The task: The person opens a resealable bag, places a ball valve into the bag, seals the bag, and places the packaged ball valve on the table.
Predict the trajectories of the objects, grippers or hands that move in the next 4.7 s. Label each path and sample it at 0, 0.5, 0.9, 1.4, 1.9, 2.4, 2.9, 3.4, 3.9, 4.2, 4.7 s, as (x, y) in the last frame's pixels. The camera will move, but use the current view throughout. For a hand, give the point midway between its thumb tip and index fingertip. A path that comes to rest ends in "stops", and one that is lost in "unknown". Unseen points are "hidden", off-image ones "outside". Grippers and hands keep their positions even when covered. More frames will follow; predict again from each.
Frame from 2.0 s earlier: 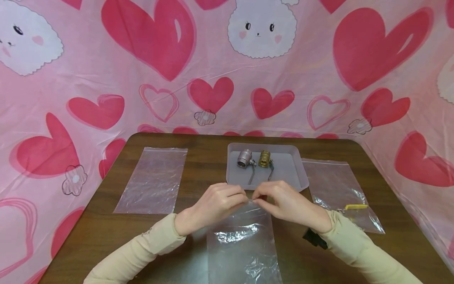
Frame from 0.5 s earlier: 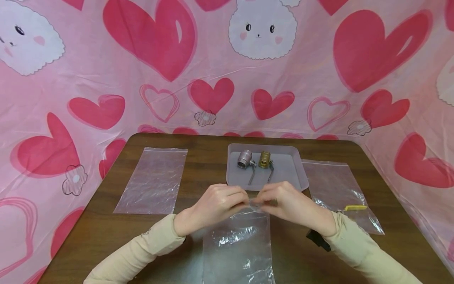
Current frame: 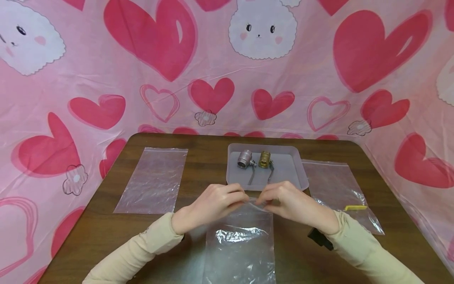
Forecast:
clear resealable plastic bag: (240, 247) (241, 246) (242, 246) (241, 245) (245, 244) (246, 240) (248, 234) (250, 228) (254, 219) (253, 217) (248, 227)
left hand: (247, 205) (246, 207) (242, 203) (240, 204) (239, 204) (235, 200) (233, 199) (230, 202) (234, 197) (235, 198) (239, 207)
right hand: (259, 210) (261, 206) (262, 206) (264, 206) (267, 204) (269, 201) (270, 197) (272, 197) (269, 198) (269, 200) (267, 208)

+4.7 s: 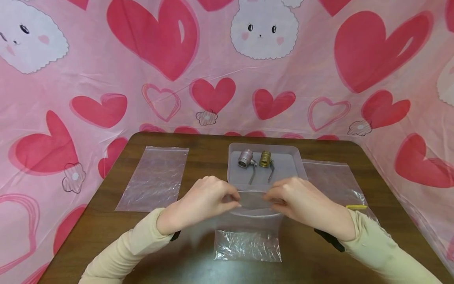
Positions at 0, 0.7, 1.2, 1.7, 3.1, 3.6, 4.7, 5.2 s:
clear resealable plastic bag: (249, 226) (250, 214) (250, 216) (249, 216) (249, 214) stops
right hand: (268, 206) (265, 210) (267, 193) (276, 163) (272, 164) (273, 165) (272, 160) (274, 156)

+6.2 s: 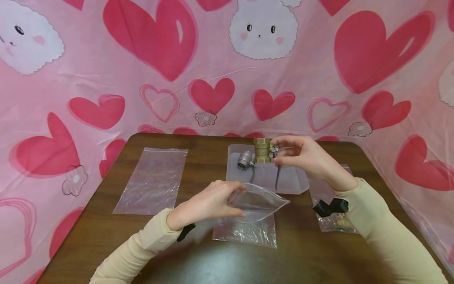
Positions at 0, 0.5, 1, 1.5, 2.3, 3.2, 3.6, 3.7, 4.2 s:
brass ball valve with gray handle: (265, 151) (257, 161) (253, 177) (253, 192) (247, 206) (246, 219) stops
left hand: (246, 205) (246, 201) (244, 199) (245, 200) (246, 203) (248, 212) (248, 214) stops
right hand: (274, 153) (267, 164) (263, 180) (261, 191) (254, 203) (251, 217) (249, 219) (249, 218) (265, 219)

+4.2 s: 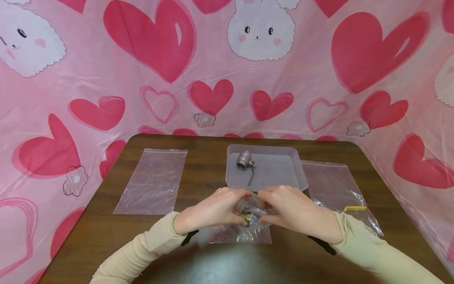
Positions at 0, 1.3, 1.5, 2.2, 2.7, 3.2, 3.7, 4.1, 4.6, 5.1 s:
clear resealable plastic bag: (243, 221) (245, 219) (246, 217) (247, 212) (249, 209) stops
brass ball valve with gray handle: (245, 219) (240, 218) (239, 220) (241, 230) (241, 236) (245, 235) stops
left hand: (250, 212) (240, 202) (236, 194) (230, 186) (223, 178) (221, 177) (233, 181) (234, 181) (239, 181) (241, 182)
right hand: (263, 219) (283, 210) (284, 206) (291, 194) (296, 192) (299, 192) (296, 191) (289, 191) (287, 189) (283, 191)

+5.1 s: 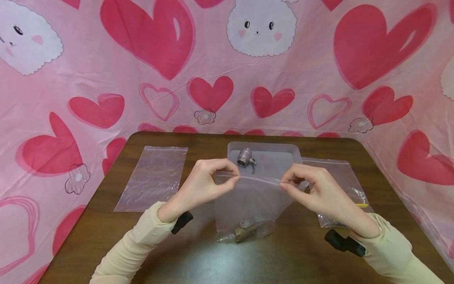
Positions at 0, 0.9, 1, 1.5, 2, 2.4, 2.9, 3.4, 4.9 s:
left hand: (240, 181) (244, 181) (245, 182) (246, 184) (249, 185) (249, 188) (241, 187) (235, 185) (235, 178)
right hand: (283, 191) (273, 190) (271, 190) (264, 190) (257, 189) (258, 191) (267, 194) (274, 192) (301, 204)

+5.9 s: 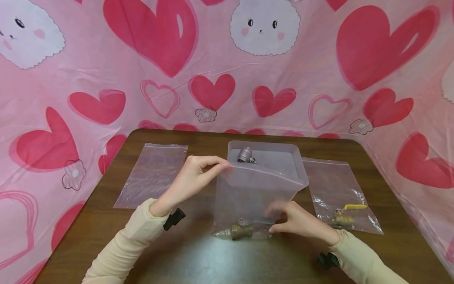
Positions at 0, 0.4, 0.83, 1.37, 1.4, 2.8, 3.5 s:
clear resealable plastic bag: (251, 202) (249, 200) (253, 201) (272, 211) (274, 212) (310, 233) (314, 231)
brass ball valve with gray handle: (242, 231) (240, 231) (244, 234) (266, 250) (268, 251) (314, 274) (317, 270)
left hand: (230, 170) (225, 164) (226, 164) (244, 174) (245, 175) (251, 191) (249, 191)
right hand: (268, 226) (264, 225) (267, 227) (291, 240) (293, 241) (338, 263) (342, 256)

